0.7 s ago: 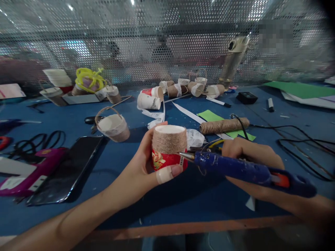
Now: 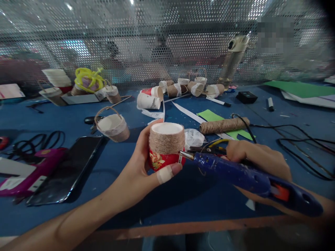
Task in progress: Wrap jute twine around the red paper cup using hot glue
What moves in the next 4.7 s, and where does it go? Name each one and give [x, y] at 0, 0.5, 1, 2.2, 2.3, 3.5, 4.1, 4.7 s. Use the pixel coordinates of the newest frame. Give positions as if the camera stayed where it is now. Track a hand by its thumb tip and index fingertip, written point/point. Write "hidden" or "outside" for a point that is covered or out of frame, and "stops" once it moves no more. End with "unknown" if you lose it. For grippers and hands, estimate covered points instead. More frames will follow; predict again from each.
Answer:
red paper cup wrapped with jute twine: [167, 146] [164, 145] [166, 147] [163, 145] [166, 146] [165, 146] [165, 146] [176, 151]
blue hot glue gun: [251, 181] [251, 180] [251, 184] [252, 175] [254, 183] [252, 174] [244, 161] [236, 151]
left hand: [184, 162]/[162, 123] [182, 162]/[161, 122] [178, 167]/[162, 122] [178, 166]/[161, 120] [178, 164]/[162, 121] [166, 159]/[163, 122] [171, 163]/[162, 120] [185, 166]/[172, 126]
right hand: [225, 167]/[236, 168] [224, 163]/[237, 168] [226, 166]/[236, 168] [225, 163]/[239, 168] [225, 168]/[236, 168] [224, 163]/[239, 168] [222, 158]/[236, 162] [201, 170]/[207, 159]

